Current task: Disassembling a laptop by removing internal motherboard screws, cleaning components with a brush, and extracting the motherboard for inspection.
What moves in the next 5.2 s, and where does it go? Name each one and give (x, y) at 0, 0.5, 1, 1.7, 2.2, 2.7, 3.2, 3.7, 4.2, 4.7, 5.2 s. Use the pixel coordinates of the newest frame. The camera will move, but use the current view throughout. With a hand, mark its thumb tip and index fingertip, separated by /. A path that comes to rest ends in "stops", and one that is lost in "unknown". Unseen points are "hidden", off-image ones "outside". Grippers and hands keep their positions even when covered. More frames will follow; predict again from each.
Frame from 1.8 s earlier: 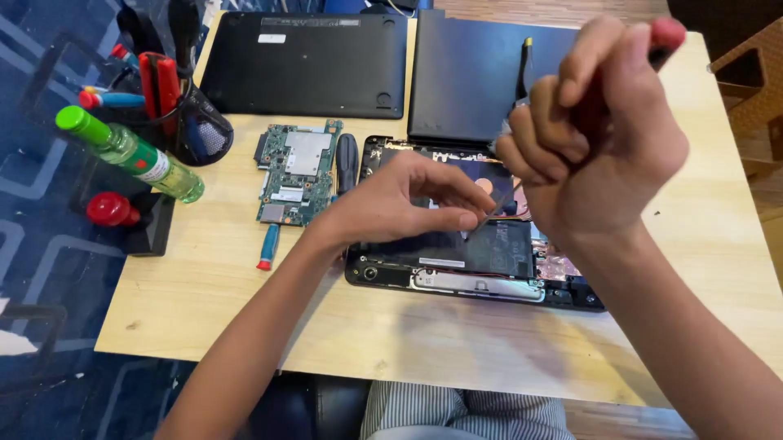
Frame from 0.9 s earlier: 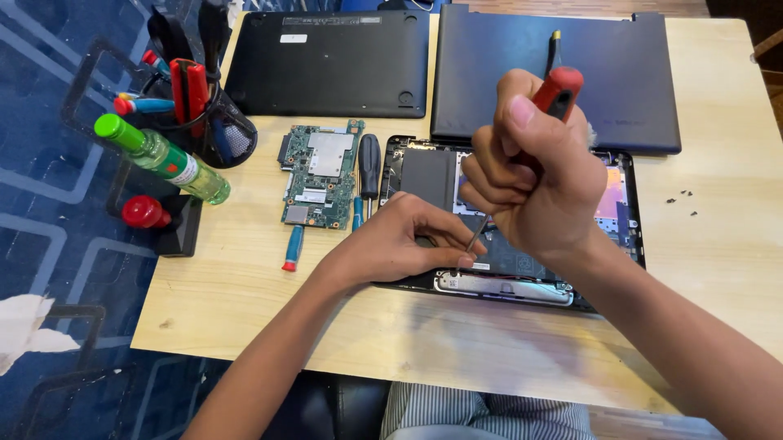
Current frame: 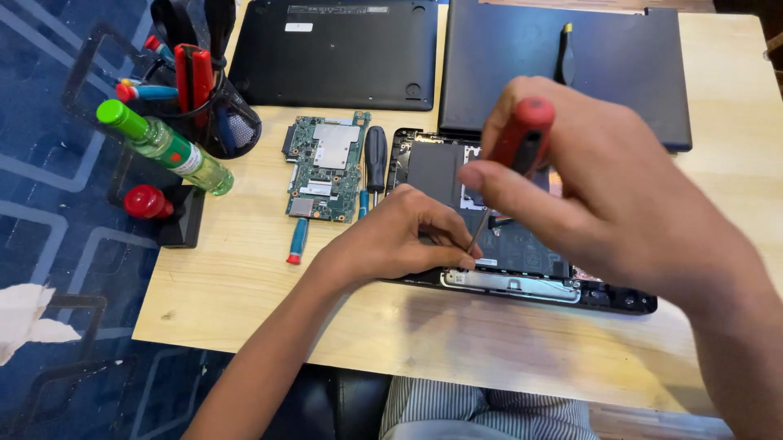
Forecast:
red-handled long screwdriver: (509, 159) (513, 216) (518, 202) (505, 187) (498, 198) (509, 204) (506, 202) (699, 123) outside outside outside
tiny black screw: hidden hidden hidden hidden hidden hidden hidden (494, 238) (665, 264) hidden hidden
left hand: (476, 267)/(472, 262) (475, 274)/(469, 267) (478, 260)/(480, 258) (486, 272)/(458, 258) (485, 274)/(464, 257) (484, 261)/(484, 257) (491, 275)/(462, 258) (481, 251)/(507, 215) (633, 247)/(651, 257) (713, 273)/(702, 269) (688, 270)/(707, 250)
right hand: (468, 166)/(499, 173) (480, 240)/(477, 178) (502, 232)/(482, 201) (463, 233)/(465, 215) (489, 233)/(494, 200) (523, 214)/(487, 188) (495, 230)/(507, 190) (719, 125)/(726, 76) outside outside outside

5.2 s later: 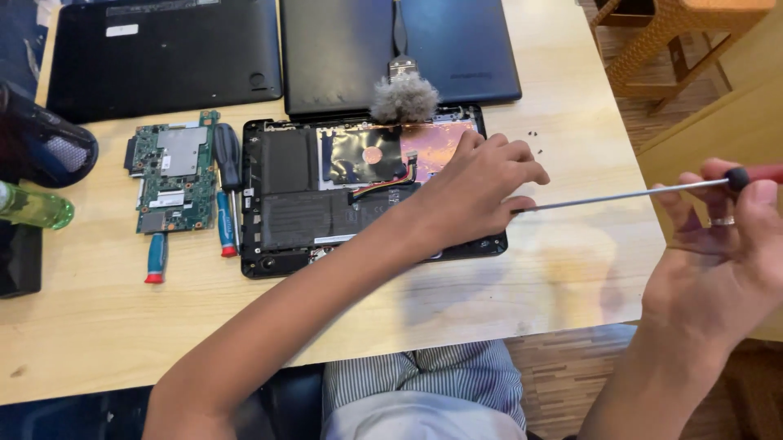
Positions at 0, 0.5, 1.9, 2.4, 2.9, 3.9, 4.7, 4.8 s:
red-handled long screwdriver: (738, 180) (451, 128) (496, 126) (487, 161) (499, 194) (466, 187) (487, 178) (492, 168)
left hand: (532, 208)/(544, 187) (359, 192)/(368, 173) (450, 218)/(465, 197) (443, 220)/(457, 207) (456, 236)/(450, 228) (447, 232)/(469, 212) (459, 243)/(461, 204) (445, 229)/(460, 213)
right hand: (759, 188)/(748, 176) (448, 137)/(469, 76) (461, 123)/(464, 69) (458, 177)/(457, 83) (491, 220)/(504, 156) (456, 204)/(440, 191) (462, 195)/(445, 157) (459, 193)/(455, 115)

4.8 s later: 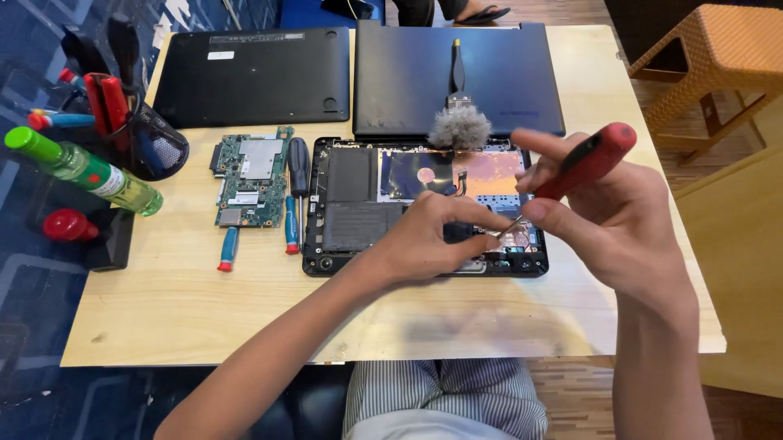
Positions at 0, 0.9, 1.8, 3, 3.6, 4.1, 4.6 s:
red-handled long screwdriver: (551, 189) (430, 99) (364, 35) (326, 79) (310, 92) (296, 109) (299, 109)
left hand: (500, 242)/(513, 229) (477, 191)/(467, 176) (401, 135)/(398, 128) (331, 175)/(330, 169) (320, 182)/(317, 176) (316, 189)/(315, 180) (321, 177)/(319, 161)
right hand: (524, 207)/(523, 141) (488, 245)/(491, 235) (606, 233)/(583, 223) (285, 92)/(292, 48) (269, 111)/(275, 74) (252, 128)/(265, 107) (267, 133)/(251, 105)

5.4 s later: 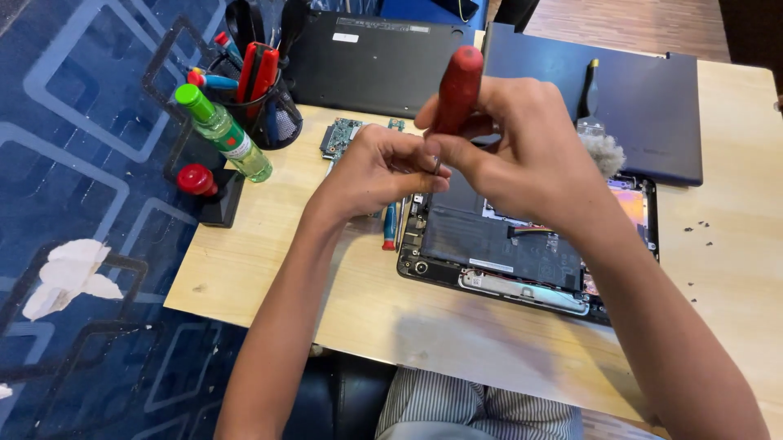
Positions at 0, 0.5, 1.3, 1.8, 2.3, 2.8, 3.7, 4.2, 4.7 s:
red-handled long screwdriver: (448, 122) (443, 112) (449, 110) (461, 109) (462, 107) (462, 108) (445, 121) (452, 109) (412, 73)
left hand: (444, 190)/(442, 173) (452, 188)/(419, 176) (456, 188)/(450, 158) (449, 176)/(451, 169) (445, 178)/(456, 169) (446, 176)/(453, 169) (451, 183)/(455, 174) (447, 176)/(447, 171) (435, 148)/(411, 146)
right hand: (435, 144)/(422, 132) (421, 138)/(417, 69) (423, 132)/(415, 107) (429, 134)/(422, 107) (431, 126)/(427, 100) (429, 132)/(424, 106) (448, 123)/(427, 53) (434, 130)/(419, 68) (452, 111)/(445, 48)

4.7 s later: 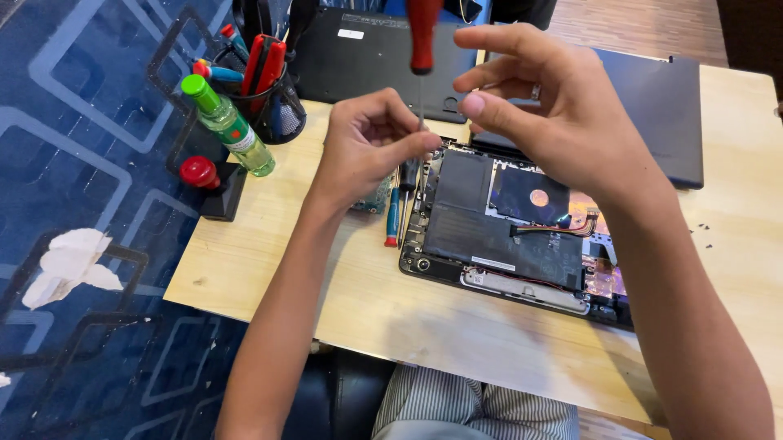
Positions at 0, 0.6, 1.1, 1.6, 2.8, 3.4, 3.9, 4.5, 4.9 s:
red-handled long screwdriver: (422, 66) (417, 69) (431, 75) (491, 58) (562, 46) (561, 47) (560, 48) (557, 57) (553, 62)
tiny black screw: hidden (506, 224) (710, 293) (706, 296) hidden hidden hidden hidden hidden
left hand: (443, 142)/(420, 139) (469, 144)/(439, 147) (477, 147)/(453, 147) (509, 126)/(503, 125) (513, 133)/(521, 122) stops
right hand: (463, 104)/(456, 41) (505, 225)/(506, 230) (724, 295)/(716, 293) (731, 231)/(731, 207) (533, 63)/(555, 30) (532, 59)/(555, 26) (531, 59)/(557, 31) (515, 53)/(582, 47) (513, 63)/(584, 51)

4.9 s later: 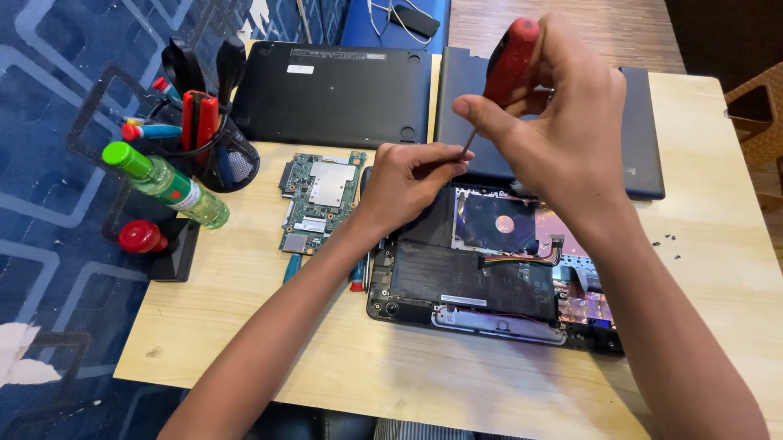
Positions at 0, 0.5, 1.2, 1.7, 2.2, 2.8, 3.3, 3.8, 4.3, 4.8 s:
red-handled long screwdriver: (494, 98) (492, 99) (473, 106) (482, 101) (473, 94) (480, 95) (487, 94) (465, 92) (474, 91) (481, 95)
left hand: (464, 166)/(470, 152) (463, 165)/(469, 153) (466, 171)/(457, 169) (468, 166)/(475, 148) (473, 166)/(463, 166) (467, 167)/(445, 173) (465, 162)/(469, 160) (463, 166)/(447, 169) (463, 163)/(467, 165) (470, 169)/(455, 173)
right hand: (452, 105)/(519, 91) (449, 104)/(521, 91) (456, 126)/(449, 103) (461, 122)/(458, 79) (456, 109)/(449, 83) (446, 109)/(461, 99) (472, 109)/(469, 61) (446, 111)/(463, 86) (462, 109)/(459, 77) (449, 100)/(458, 75)

